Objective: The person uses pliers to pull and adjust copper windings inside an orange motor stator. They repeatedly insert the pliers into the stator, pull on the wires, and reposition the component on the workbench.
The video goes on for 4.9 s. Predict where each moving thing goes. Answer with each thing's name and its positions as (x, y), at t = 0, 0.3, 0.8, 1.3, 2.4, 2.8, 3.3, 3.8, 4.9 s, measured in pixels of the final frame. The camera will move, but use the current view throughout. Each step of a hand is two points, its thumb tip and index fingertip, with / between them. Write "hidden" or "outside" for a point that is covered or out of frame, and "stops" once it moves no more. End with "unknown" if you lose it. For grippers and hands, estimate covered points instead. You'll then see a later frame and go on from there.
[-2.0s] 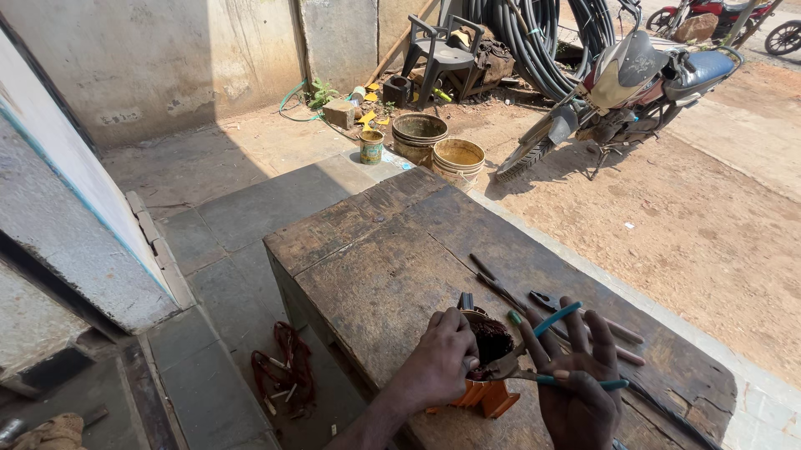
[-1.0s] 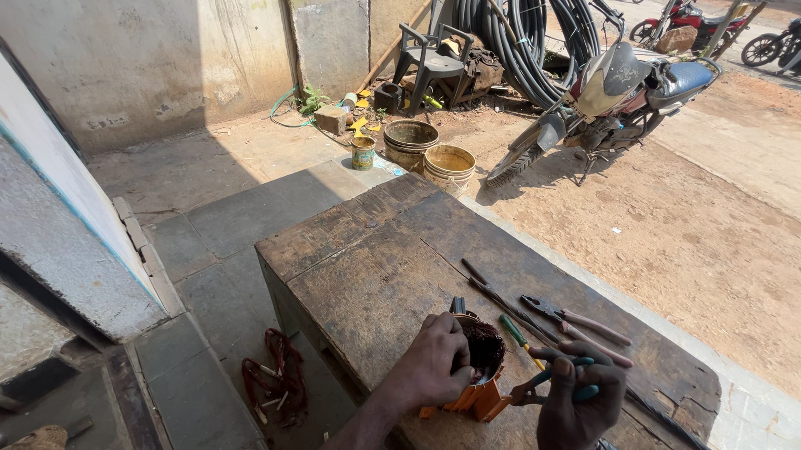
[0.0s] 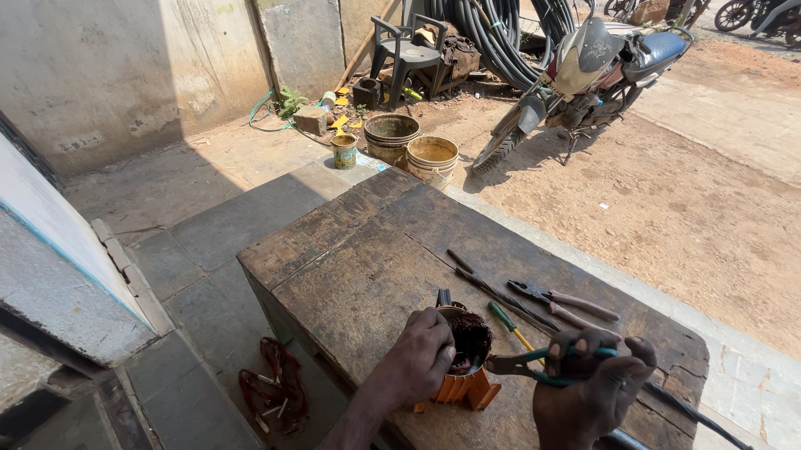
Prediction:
teal-handled cutting pliers: (536, 365) (526, 336) (530, 362) (534, 389) hidden hidden (540, 377) (501, 348) (538, 362)
left hand: (454, 351)/(448, 354) (436, 352)/(437, 357) (453, 357)/(456, 349) (453, 368)/(456, 360) (469, 371)/(450, 359) (458, 357)/(450, 355) (451, 365)/(447, 359) (452, 372)/(447, 359) (452, 375)/(445, 364)
right hand: (630, 355)/(620, 340) (507, 334)/(511, 317) (461, 374)/(478, 311) (464, 357)/(466, 312) (483, 341)/(478, 313) (495, 359)/(504, 340) (554, 370)/(546, 339) (524, 357)/(543, 310) (544, 381)/(548, 329)

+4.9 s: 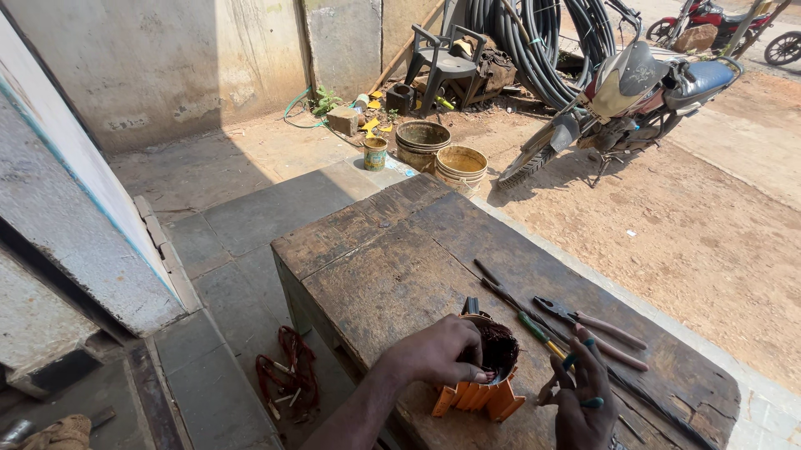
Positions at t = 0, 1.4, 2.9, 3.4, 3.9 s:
teal-handled cutting pliers: (566, 379) (510, 343) (536, 368) (523, 344) (517, 344)
left hand: (474, 383)/(467, 371) (470, 356)/(478, 339) (474, 347)/(475, 332) (462, 351)/(486, 327) (481, 389)/(477, 375)
right hand: (567, 399)/(576, 348) (476, 370)/(504, 312) (574, 362)/(594, 349) (489, 366)/(520, 311) (498, 347)/(505, 327)

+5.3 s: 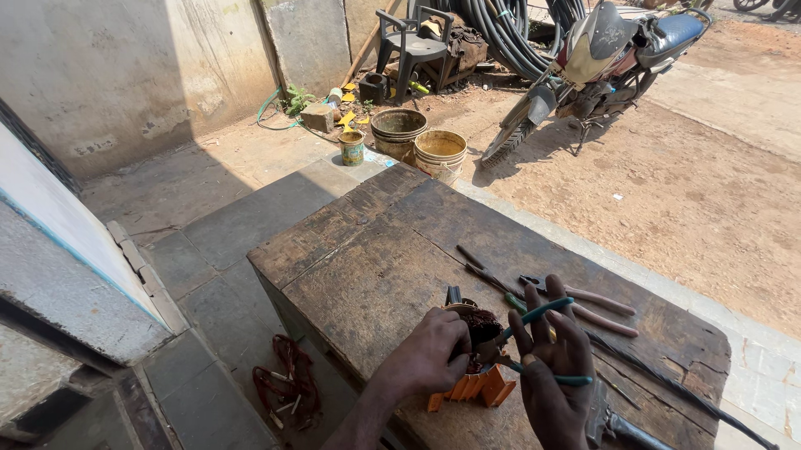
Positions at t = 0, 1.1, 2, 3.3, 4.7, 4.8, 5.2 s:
teal-handled cutting pliers: (516, 352) (556, 379) (570, 355) (496, 332) (523, 356) (529, 358) (562, 330)
left hand: (460, 366)/(461, 357) (458, 352)/(452, 350) (463, 356)/(466, 339) (464, 350)/(463, 335) (475, 365)/(472, 353) (473, 372)/(470, 360) (458, 372)/(464, 371)
right hand: (528, 355)/(557, 310) (563, 372)/(553, 346) (635, 342)/(643, 336) (481, 352)/(489, 316) (502, 334)/(508, 336) (509, 336)/(512, 335) (571, 344)/(596, 280)

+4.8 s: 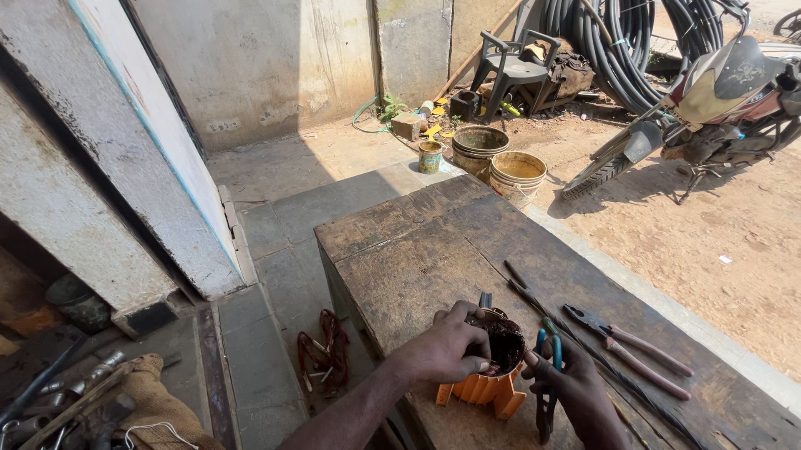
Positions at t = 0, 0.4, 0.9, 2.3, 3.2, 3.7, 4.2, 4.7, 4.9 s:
teal-handled cutting pliers: (547, 381) (571, 348) (519, 347) (541, 409) (541, 409) (541, 372) (551, 347) (507, 339) (514, 351)
left hand: (481, 374)/(482, 363) (465, 369)/(471, 370) (467, 362)/(472, 360) (476, 362)/(469, 344) (483, 355)/(478, 352) (477, 367)/(477, 362) (472, 354)/(473, 352) (467, 360)/(470, 354) (467, 360)/(470, 356)
right hand: (530, 354)/(535, 356) (580, 365)/(617, 305) (547, 327)/(575, 306) (494, 356)/(492, 304) (513, 341)/(517, 318) (532, 383)/(548, 381) (592, 362)/(580, 314) (529, 366)/(555, 309) (576, 337)/(594, 328)

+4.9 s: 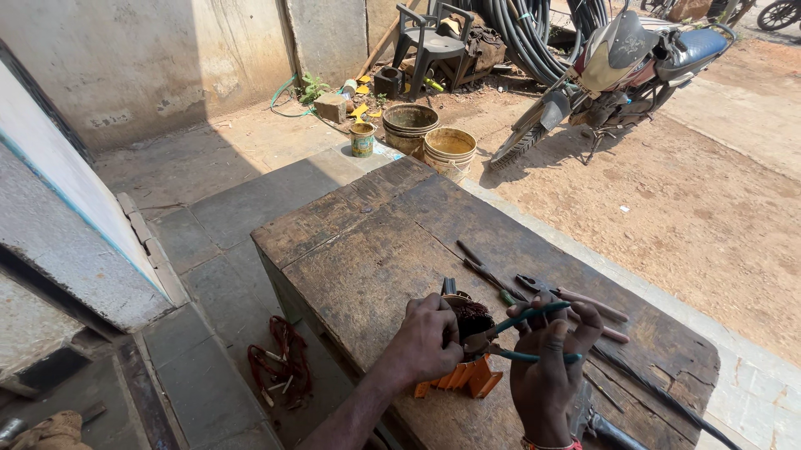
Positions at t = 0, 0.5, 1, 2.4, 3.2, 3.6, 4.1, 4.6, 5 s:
teal-handled cutting pliers: (503, 340) (545, 356) (527, 376) hidden (566, 334) (504, 328) (493, 325) (555, 336) (523, 380)
left hand: (446, 349)/(449, 345) (439, 334)/(452, 322) (459, 362)/(451, 352) (439, 352)/(457, 340) (459, 362)/(455, 356) (456, 356)/(454, 350) (456, 355)/(455, 349) (466, 367)/(451, 360) (462, 360)/(451, 355)
right hand: (556, 315)/(568, 303) (548, 332)/(567, 334) (539, 366)/(519, 323) (486, 352)/(493, 331) (569, 347)/(585, 292) (502, 344)/(502, 296) (510, 304)/(533, 273) (594, 301)/(587, 299) (510, 337)/(543, 307)

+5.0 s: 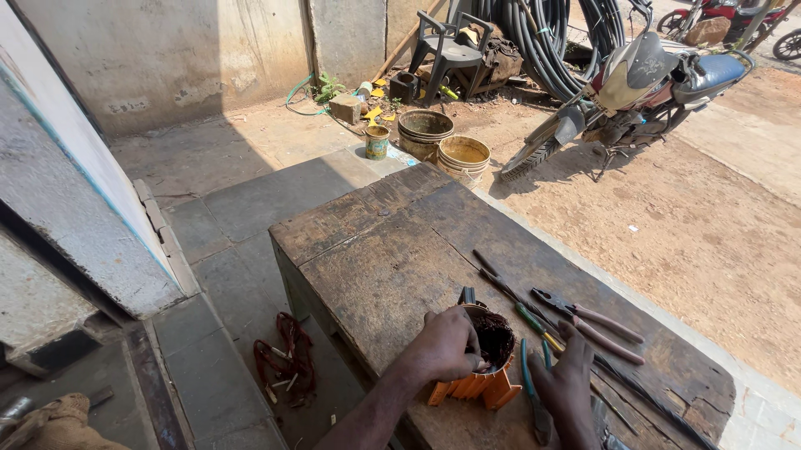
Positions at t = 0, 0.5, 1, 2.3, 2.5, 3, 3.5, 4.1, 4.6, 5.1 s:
teal-handled cutting pliers: (539, 395) (540, 398) (540, 398) (540, 398) (540, 398) (544, 361) (547, 335) (522, 342) (577, 366) (579, 375)
left hand: (482, 372)/(470, 366) (481, 341)/(464, 351) (466, 359)/(472, 344) (472, 360)/(469, 354) (475, 364)/(472, 361) (467, 366)/(465, 360) (460, 361)/(467, 357) (467, 362)/(468, 351) (456, 351)/(471, 321) (480, 366)/(473, 359)
right hand: (528, 352)/(563, 323) (470, 355)/(498, 284) (495, 350)/(485, 283) (573, 364)/(575, 360) (548, 357)/(563, 355) (536, 372)/(545, 365) (569, 356)/(577, 298) (584, 306)/(565, 295) (580, 338)/(602, 344) (577, 367)/(571, 336)

